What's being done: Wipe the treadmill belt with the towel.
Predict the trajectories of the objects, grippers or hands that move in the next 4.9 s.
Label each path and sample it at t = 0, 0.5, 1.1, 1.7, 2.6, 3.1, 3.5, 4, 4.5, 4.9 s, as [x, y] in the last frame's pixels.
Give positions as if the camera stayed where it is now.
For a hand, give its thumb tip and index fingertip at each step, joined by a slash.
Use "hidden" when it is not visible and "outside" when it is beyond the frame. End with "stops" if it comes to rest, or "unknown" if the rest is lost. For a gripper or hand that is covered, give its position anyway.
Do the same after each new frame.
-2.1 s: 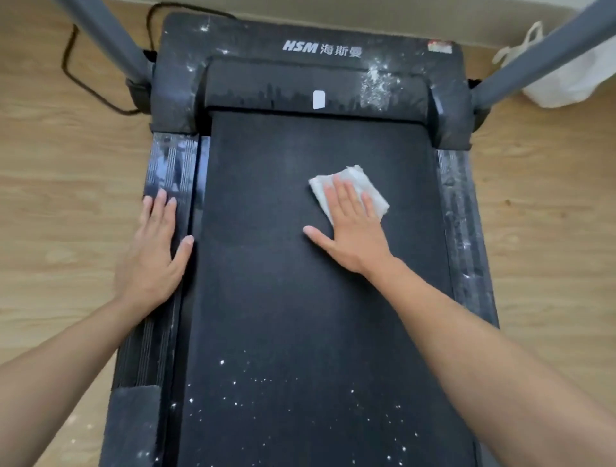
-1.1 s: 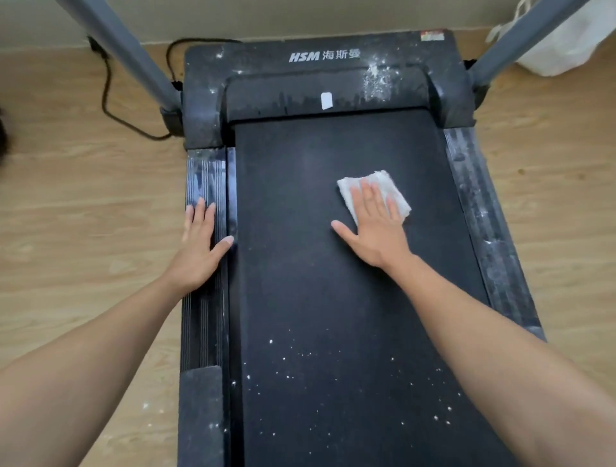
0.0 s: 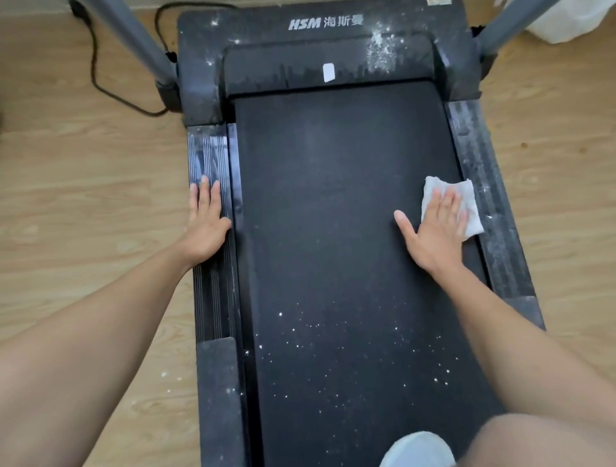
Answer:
white towel: [451, 207] [288, 238] [326, 231] [467, 262] [367, 239] [362, 240] [347, 234] [325, 242] [303, 220] [337, 217]
left hand: [224, 221]/[214, 184] [218, 221]/[217, 181] [226, 221]/[214, 183] [224, 220]/[211, 184] [293, 277]/[312, 259] [358, 267]/[356, 254] [341, 238]/[342, 236] [304, 228]/[314, 234] [268, 204]/[289, 186] [288, 179]/[316, 174]
right hand: [399, 213]/[439, 190] [275, 284]/[274, 235] [277, 280]/[310, 225] [407, 265]/[453, 238] [387, 234]/[389, 214] [361, 225]/[361, 219] [357, 209]/[349, 204] [347, 233]/[347, 212] [338, 294]/[335, 286] [357, 225]/[344, 219]

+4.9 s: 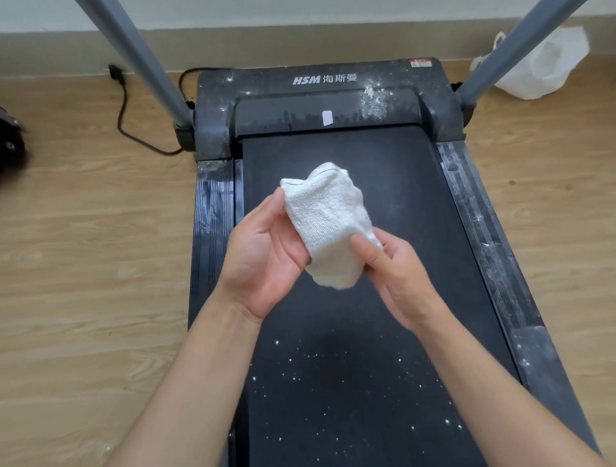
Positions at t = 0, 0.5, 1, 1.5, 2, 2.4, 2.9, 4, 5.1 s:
white towel: [330, 223] [361, 270] [349, 263] [330, 258] [275, 265] [263, 290] [280, 278] outside [333, 345]
left hand: [285, 193]/[312, 193] [340, 247]/[318, 227] [324, 246]/[324, 250] [300, 224]/[302, 245] [222, 264]/[212, 242] [226, 272]/[212, 245] [226, 266]/[208, 243] [215, 314]/[207, 287] [241, 317]/[216, 284]
right hand: [351, 235]/[339, 236] [358, 245]/[357, 247] [376, 248]/[377, 252] [338, 253]/[347, 236] [288, 294]/[279, 287] [325, 354]/[315, 339] [252, 284]/[272, 254] outside/[251, 443] [301, 332]/[328, 295]

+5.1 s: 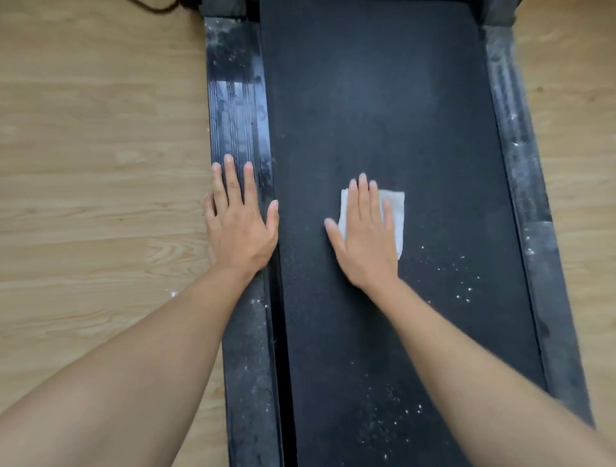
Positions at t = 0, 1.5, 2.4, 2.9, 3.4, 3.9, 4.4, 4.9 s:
white towel: [372, 223] [444, 295] [471, 286] [491, 359] [498, 202] [487, 152] [505, 332] [488, 177]
left hand: [271, 200]/[241, 166] [299, 234]/[246, 162] [304, 234]/[249, 162] [305, 238]/[252, 164] [302, 234]/[250, 161] [302, 234]/[250, 160] [304, 233]/[250, 162] [306, 238]/[253, 166]
right hand: [334, 218]/[360, 183] [412, 331]/[412, 275] [414, 290]/[436, 248] [439, 364]/[458, 322] [441, 204]/[469, 169] [436, 151]/[464, 119] [451, 336]/[467, 294] [433, 175]/[461, 140]

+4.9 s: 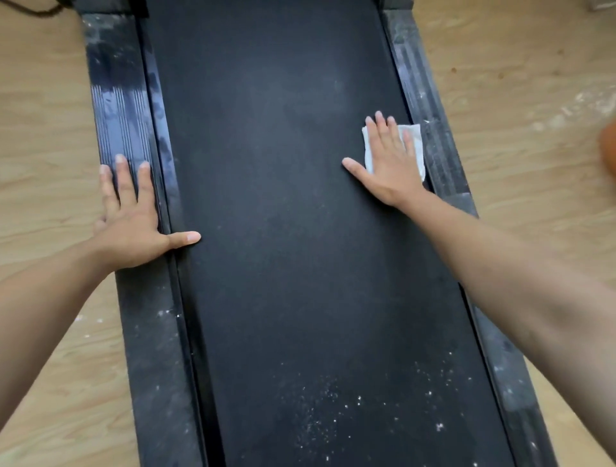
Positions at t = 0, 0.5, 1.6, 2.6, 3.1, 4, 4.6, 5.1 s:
white towel: [394, 153] [425, 276] [401, 144] [206, 157] [375, 141] [292, 191] [413, 198] [229, 284]
left hand: [209, 237]/[145, 167] [205, 239]/[137, 165] [205, 236]/[140, 163] [204, 233]/[135, 160] [201, 234]/[133, 162] [166, 208]/[142, 163] stops
right hand: [346, 158]/[371, 122] [382, 283]/[399, 240] [411, 179]/[400, 161] [174, 186]/[167, 146] [338, 135]/[365, 112] [256, 198]/[281, 162] [391, 197]/[408, 171] [209, 320]/[193, 275]

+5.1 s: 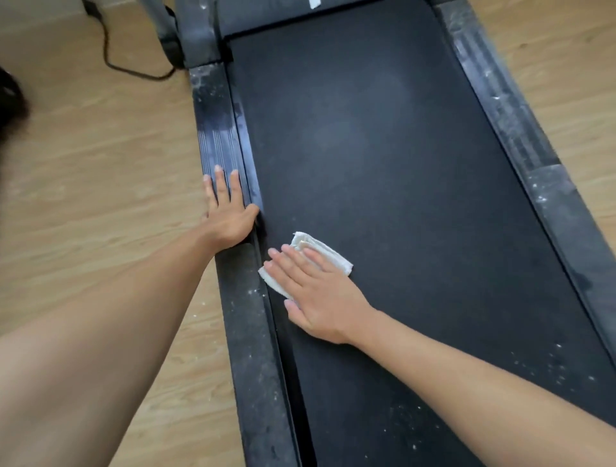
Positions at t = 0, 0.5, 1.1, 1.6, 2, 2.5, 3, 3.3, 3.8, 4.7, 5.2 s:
white towel: [305, 267] [482, 226] [506, 237] [307, 301] [535, 265] [326, 347] [528, 290] [337, 325] [549, 285] [362, 350] [358, 352]
left hand: [250, 206]/[232, 174] [261, 210]/[230, 175] [262, 209]/[230, 175] [263, 208]/[231, 175] [298, 317]/[253, 236] [282, 355]/[256, 251] [282, 359]/[254, 249] [284, 357]/[253, 249] [282, 358]/[256, 249] [307, 322]/[294, 271] [389, 393]/[367, 373]
right hand: [290, 299]/[275, 260] [440, 226]/[470, 196] [477, 249]/[481, 209] [286, 339]/[276, 289] [500, 270]/[517, 234] [306, 388]/[291, 338] [478, 281]/[512, 253] [304, 361]/[309, 308] [509, 285]/[520, 247] [387, 360]/[399, 316] [378, 358]/[380, 355]

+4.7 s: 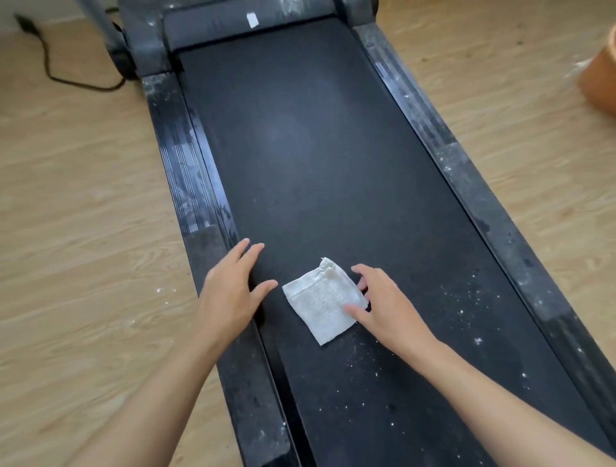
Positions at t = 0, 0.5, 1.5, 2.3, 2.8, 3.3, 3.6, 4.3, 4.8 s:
white towel: [325, 299] [321, 296] [324, 287] [321, 266] [327, 292] [326, 268] [318, 248] [328, 264] [365, 270]
left hand: [276, 280]/[261, 238] [349, 322]/[330, 311] [288, 279]/[304, 286] [288, 234]/[278, 230] [319, 247]/[317, 262] [295, 240]/[302, 253] [251, 193]/[256, 204] [324, 174]/[317, 181] [317, 248]/[348, 257]
right hand: [346, 303]/[352, 267] [338, 299]/[339, 298] [341, 309]/[330, 291] [344, 260]/[341, 257] [334, 264]/[323, 268] [343, 255]/[350, 259] [398, 273]/[398, 273] [322, 278]/[321, 283] [370, 242]/[348, 243]

